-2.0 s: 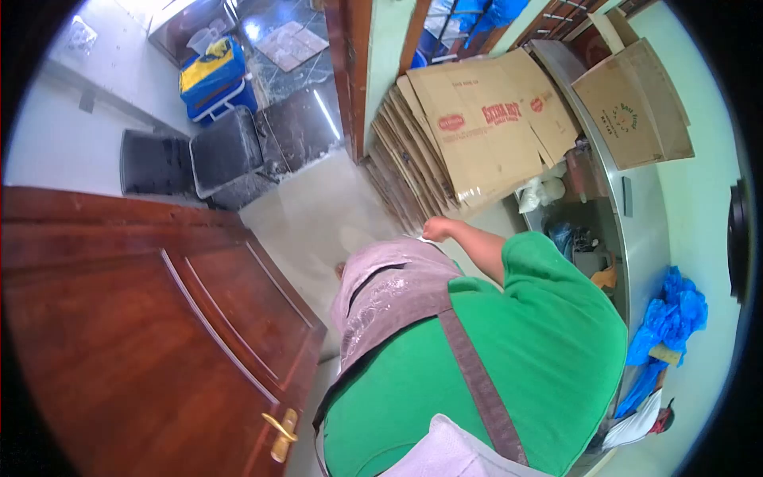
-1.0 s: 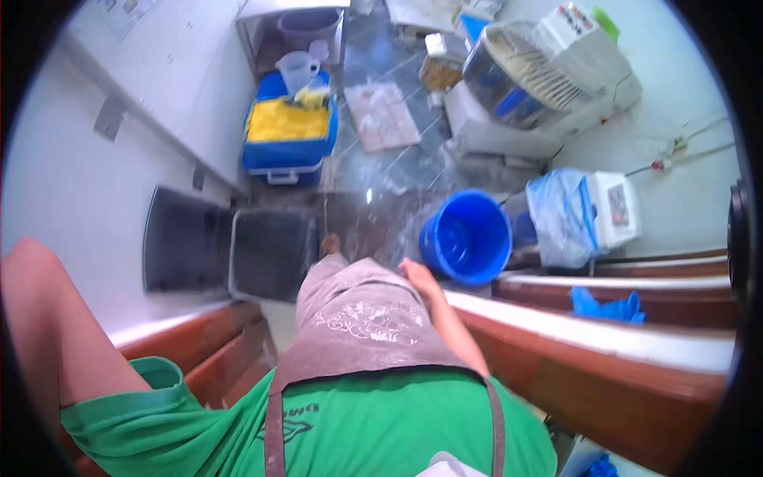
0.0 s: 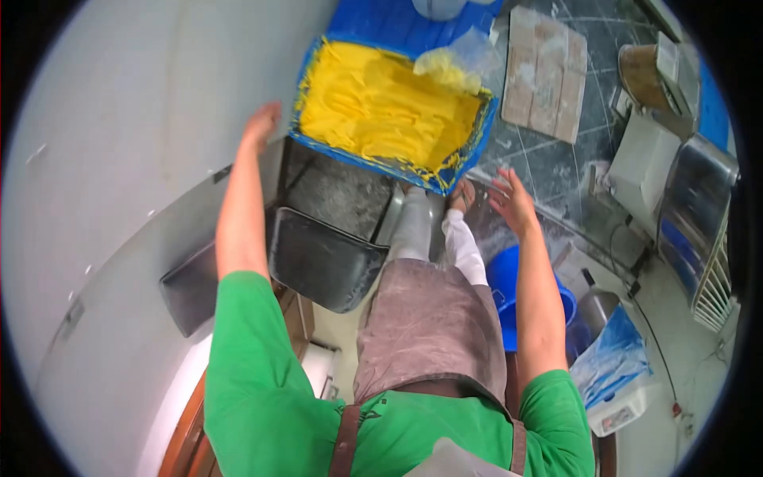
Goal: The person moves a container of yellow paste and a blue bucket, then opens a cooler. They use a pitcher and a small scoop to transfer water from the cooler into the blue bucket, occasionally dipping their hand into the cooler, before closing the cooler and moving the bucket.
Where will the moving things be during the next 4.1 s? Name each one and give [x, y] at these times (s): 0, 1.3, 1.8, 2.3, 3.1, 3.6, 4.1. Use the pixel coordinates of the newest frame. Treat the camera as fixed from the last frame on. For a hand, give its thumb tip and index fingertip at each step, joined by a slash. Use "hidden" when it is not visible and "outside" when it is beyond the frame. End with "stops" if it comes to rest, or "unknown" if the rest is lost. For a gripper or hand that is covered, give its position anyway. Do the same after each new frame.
blue-lined box of yellow paste: [391, 112] [382, 198] [396, 202] [382, 182] [423, 161] stops
left hand: [274, 102]/[279, 100] [305, 193]/[318, 185] [324, 240]/[334, 231] [336, 244]/[342, 235] [518, 196]/[504, 198] [653, 208]/[644, 197] [662, 207]/[658, 192]
right hand: [514, 169]/[499, 169] [475, 124]/[459, 125] [443, 119]/[431, 129] [463, 117]/[457, 125] [546, 318]/[538, 317] [510, 353]/[499, 351] [492, 349]/[481, 349]

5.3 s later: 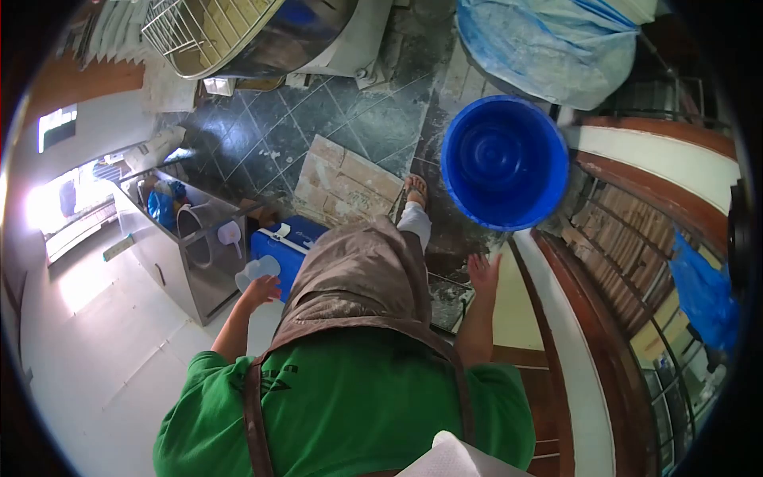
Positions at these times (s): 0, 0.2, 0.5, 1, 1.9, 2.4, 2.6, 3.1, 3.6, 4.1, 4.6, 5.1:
blue bucket: [504, 163] [504, 163] [505, 164] [466, 171] [324, 199] [314, 208] stops
clear plastic pitcher: [256, 273] [256, 273] [256, 273] [256, 273] [256, 273] [256, 273] [260, 269] [272, 234] [354, 184] [363, 204] [300, 272] [287, 254]
blue cooler lid with white underside: [281, 258] [281, 258] [281, 258] [281, 258] [281, 258] [281, 258] [281, 258] [319, 266] [302, 308] [291, 327] [278, 328] [277, 329]
left hand: [275, 274]/[278, 280] [267, 282]/[272, 289] [268, 316]/[275, 323] [301, 334]/[310, 335] [373, 343]/[380, 342] [378, 321]/[384, 318] [361, 299]/[367, 296] [350, 302]/[350, 287] [316, 348]/[322, 344] [306, 381]/[314, 374] [295, 368]/[301, 366] [269, 319]/[268, 319]
right hand: [502, 253]/[484, 254] [470, 203]/[451, 210] [465, 196]/[460, 191] [471, 217]/[469, 215] [344, 206]/[344, 201] [259, 260]/[263, 252] [244, 281]/[245, 270] [269, 245]/[275, 236] [348, 185]/[366, 178] [361, 215]/[375, 214] [292, 294]/[305, 293] [280, 271]/[288, 272]

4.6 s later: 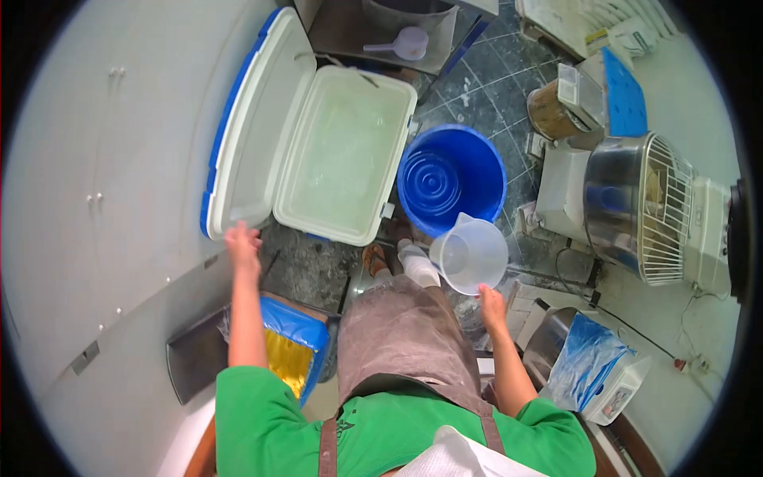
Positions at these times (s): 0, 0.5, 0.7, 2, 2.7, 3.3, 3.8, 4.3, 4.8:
clear plastic pitcher: [470, 254] [449, 194] [474, 205] [511, 254] [506, 221] [497, 193] [354, 182] [346, 180] [341, 175]
small purple scoop: [409, 44] [409, 44] [409, 44] [316, 178] [329, 200] [322, 218] [300, 203] stops
left hand: [239, 219]/[239, 222] [323, 143]/[320, 137] [351, 89]/[350, 81] [330, 209]/[322, 207] [343, 219]/[334, 221] [333, 225]/[326, 227] [309, 220]/[304, 220] stops
right hand: [483, 282]/[476, 292] [462, 216]/[455, 222] [479, 217]/[471, 220] [512, 274]/[504, 266] [499, 252]/[494, 243] [485, 228]/[484, 222] [359, 220]/[364, 211] [350, 220]/[354, 217] [344, 212]/[346, 209]

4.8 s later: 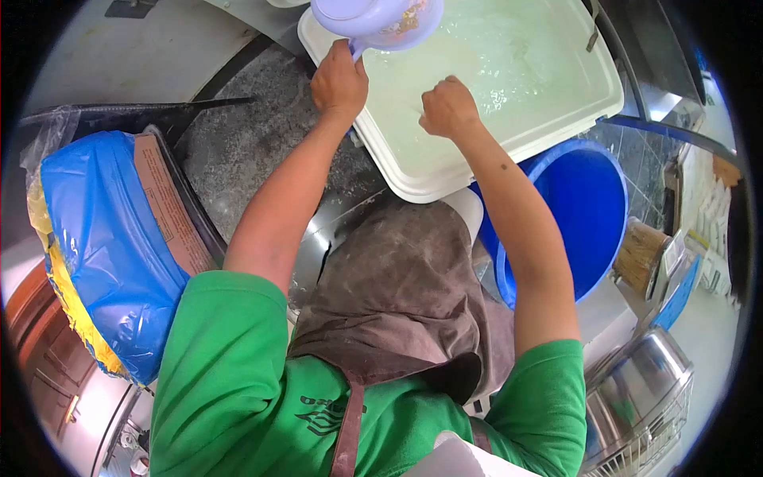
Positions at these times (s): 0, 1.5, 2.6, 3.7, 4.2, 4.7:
clear plastic pitcher: [471, 66] [448, 91] [433, 92] [431, 92] [431, 93] [452, 82]
small purple scoop: [377, 17] [385, 38] [380, 47] [385, 45] [389, 42] [389, 13]
right hand: [430, 111]/[437, 112] [415, 130]/[422, 125] [406, 131]/[413, 127] [408, 128]/[413, 127] [406, 129]/[412, 126] [424, 106]/[440, 114]

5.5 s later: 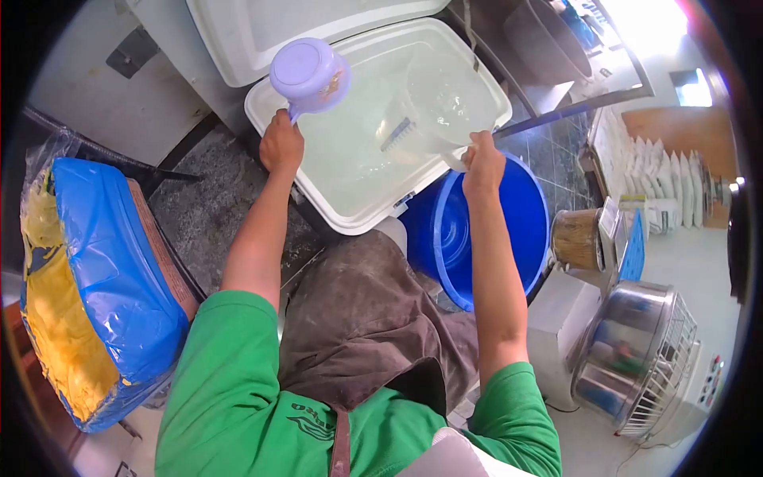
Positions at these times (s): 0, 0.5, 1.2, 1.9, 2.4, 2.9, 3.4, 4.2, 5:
clear plastic pitcher: [438, 110] [469, 135] [476, 146] [484, 149] [481, 146] stops
small purple scoop: [309, 75] [337, 85] [348, 188] [346, 173] [386, 87] [473, 55] [504, 66] [517, 71] [529, 78]
left hand: [294, 120]/[286, 115] [305, 124]/[302, 111] [336, 183]/[336, 180] [338, 163]/[336, 174] [372, 100]/[355, 123] [450, 62]/[416, 59] [485, 87]/[444, 68] [496, 86]/[458, 66] [506, 94]/[473, 69]
right hand: [474, 129]/[475, 147] [507, 158]/[500, 172] [509, 168]/[502, 183] [512, 169]/[503, 189] [510, 163]/[503, 184] [509, 162]/[500, 182] [509, 160]/[499, 180] [508, 159]/[505, 177] [509, 159]/[505, 178]

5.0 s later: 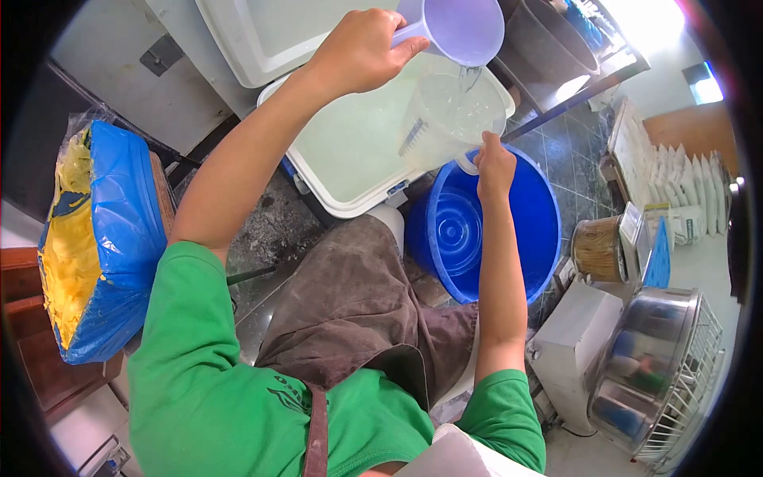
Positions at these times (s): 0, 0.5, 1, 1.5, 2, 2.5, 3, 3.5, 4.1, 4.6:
clear plastic pitcher: [454, 116] [454, 114] [454, 117] [461, 126] [506, 208] [477, 237] [473, 241] [495, 253] [504, 193] [369, 112]
small purple scoop: [455, 27] [378, 19] [330, 77] [336, 81] [329, 77] [322, 75] [323, 74] [324, 75] [317, 78] [312, 82]
left hand: [430, 43]/[407, 34] [365, 46]/[346, 49] [323, 110]/[313, 108] [326, 113]/[314, 114] [321, 110]/[310, 111] [320, 109]/[308, 111] [320, 109]/[309, 112] [322, 109]/[310, 112] [315, 109]/[304, 113] [316, 108]/[303, 113]
right hand: [486, 130]/[483, 149] [486, 129]/[480, 151] [486, 131]/[480, 154] [497, 140]/[488, 159] [539, 215]/[534, 231] [485, 218]/[501, 239] [464, 222]/[485, 235] [461, 239]/[481, 237] [517, 195]/[534, 202] [365, 145]/[372, 142]

